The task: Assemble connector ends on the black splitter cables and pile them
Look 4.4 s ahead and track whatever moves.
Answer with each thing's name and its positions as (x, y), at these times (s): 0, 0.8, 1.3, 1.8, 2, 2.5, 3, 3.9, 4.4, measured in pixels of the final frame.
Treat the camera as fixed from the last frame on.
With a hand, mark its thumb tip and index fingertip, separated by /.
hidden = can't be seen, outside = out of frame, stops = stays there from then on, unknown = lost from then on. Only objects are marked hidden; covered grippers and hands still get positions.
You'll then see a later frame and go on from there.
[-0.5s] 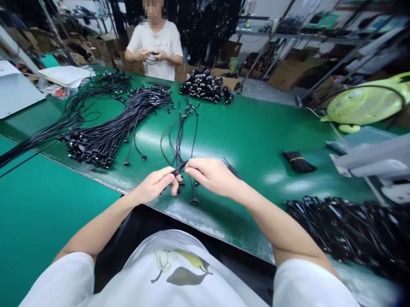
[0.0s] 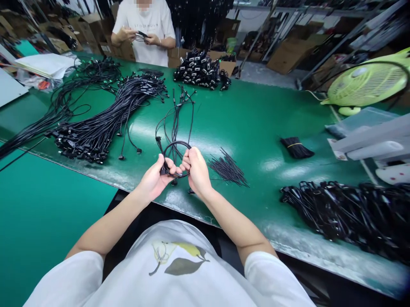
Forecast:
black splitter cable: (176, 159) (176, 175) (181, 181) (186, 190) (187, 192) (180, 170) (171, 166) (176, 172) (174, 167)
left hand: (162, 152)/(168, 166) (175, 174)/(168, 193) (179, 185)/(189, 198) (191, 190)/(193, 198) (185, 180)/(195, 191) (181, 161)/(182, 176) (172, 158)/(178, 169) (178, 158)/(179, 168) (176, 156)/(177, 166)
right hand: (191, 146)/(188, 157) (169, 164)/(168, 160) (179, 163)/(174, 174) (188, 165)/(187, 179) (195, 166)/(191, 180) (185, 163)/(183, 164) (175, 173)/(173, 167) (182, 173)/(178, 187) (181, 174)/(179, 183)

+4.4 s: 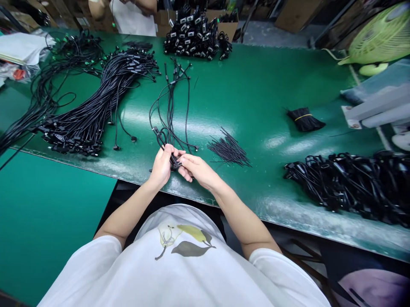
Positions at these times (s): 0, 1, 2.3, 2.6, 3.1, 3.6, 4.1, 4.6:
black splitter cable: (170, 153) (204, 172) (208, 184) (202, 160) (201, 164) (196, 164) (181, 194) (189, 179)
black twist tie: hidden hidden hidden hidden (204, 170) (209, 163) hidden hidden
left hand: (170, 141)/(173, 152) (203, 175)/(206, 180) (207, 185)/(203, 191) (206, 164)/(200, 170) (204, 166)/(203, 161) (197, 168)/(197, 170) (201, 193)/(194, 195) (196, 175)/(199, 177)
right hand: (177, 160)/(177, 169) (208, 150)/(202, 166) (214, 183)/(212, 183) (243, 153)/(240, 153) (205, 170)/(201, 172) (194, 175)/(194, 179) (196, 194)/(198, 192) (197, 177)/(197, 178)

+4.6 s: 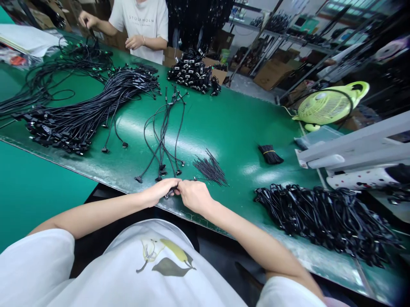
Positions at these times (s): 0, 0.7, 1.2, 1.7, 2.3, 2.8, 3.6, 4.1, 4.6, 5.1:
black splitter cable: (173, 189) (176, 192) (191, 180) (187, 178) (208, 178) (211, 187) (258, 189) (254, 191) stops
black splitter cable: hidden hidden hidden hidden (165, 127) (165, 127) (165, 127) (144, 130) (136, 119) (170, 151)
left hand: (180, 186)/(183, 189) (177, 164)/(187, 185) (181, 176)/(189, 192) (192, 182)/(193, 178) (197, 172)/(200, 160) (217, 182)/(219, 184) (165, 175)/(168, 170) (149, 156)/(148, 158) (72, 152)/(73, 161) (160, 162)/(165, 166)
right hand: (180, 189)/(180, 190) (181, 190)/(183, 201) (192, 185)/(192, 193) (191, 190)/(188, 199) (217, 195)/(218, 182) (209, 196)/(210, 187) (254, 192)/(261, 191) (152, 147)/(144, 141) (184, 93)/(194, 98) (182, 144)/(188, 145)

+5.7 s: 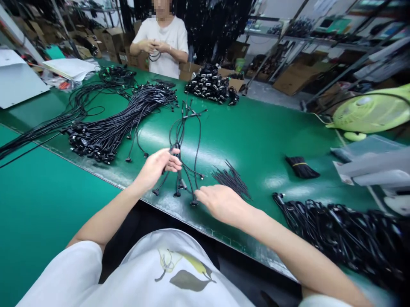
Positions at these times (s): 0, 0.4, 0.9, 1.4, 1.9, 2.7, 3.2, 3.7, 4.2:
black splitter cable: (179, 166) (192, 173) (190, 188) (191, 195) (203, 197) (234, 203) (225, 183) (219, 187) (212, 190)
black twist tie: hidden hidden hidden hidden hidden hidden hidden (241, 188) (205, 194)
left hand: (171, 152)/(178, 153) (184, 166)/(187, 173) (188, 188)/(181, 199) (195, 202)/(192, 208) (199, 196)/(201, 207) (225, 211)/(218, 220) (216, 191)/(210, 198) (214, 193)/(211, 198) (210, 197)/(210, 197)
right hand: (203, 196)/(202, 200) (204, 166)/(197, 173) (200, 171)/(190, 175) (193, 171)/(189, 172) (207, 172)/(204, 171) (228, 181)/(221, 182) (243, 185)/(240, 186) (243, 186)/(240, 188) (205, 205)/(200, 203)

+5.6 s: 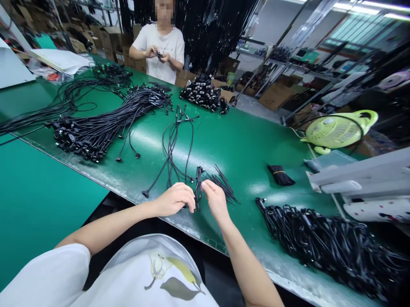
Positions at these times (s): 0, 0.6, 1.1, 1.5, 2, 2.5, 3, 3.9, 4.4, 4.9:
black splitter cable: (198, 188) (182, 194) (195, 192) (188, 178) (191, 178) (189, 176) (193, 174) (218, 199) (215, 198) (236, 207)
left hand: (189, 199)/(193, 210) (187, 199)/(189, 204) (191, 194)/(195, 191) (183, 169)/(184, 173) (177, 166)/(187, 172) (178, 165)/(186, 173) (183, 164)/(187, 175) (207, 198)/(207, 203) (207, 201)/(202, 208) (194, 195)/(194, 190)

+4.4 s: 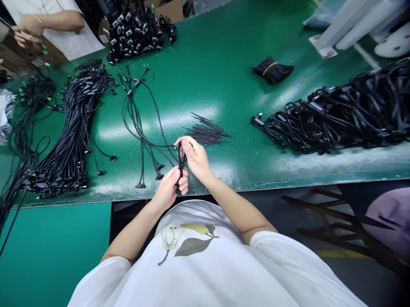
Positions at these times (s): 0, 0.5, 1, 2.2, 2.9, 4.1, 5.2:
black splitter cable: (181, 163) (223, 149) (263, 129) hidden hidden (235, 140) (235, 140)
black splitter cable: (140, 136) (140, 136) (134, 132) (99, 160) (107, 183) (131, 168) (120, 167)
left hand: (181, 168)/(184, 175) (176, 165)/(177, 158) (156, 167)/(156, 166) (77, 212)/(86, 208) (109, 196)/(121, 197) (122, 176)/(133, 181) (113, 170)/(119, 172)
right hand: (182, 140)/(175, 145) (220, 144)/(217, 144) (260, 122)/(266, 114) (116, 110)/(118, 115) (113, 169)/(122, 164) (136, 149)/(146, 158) (137, 184)/(134, 165)

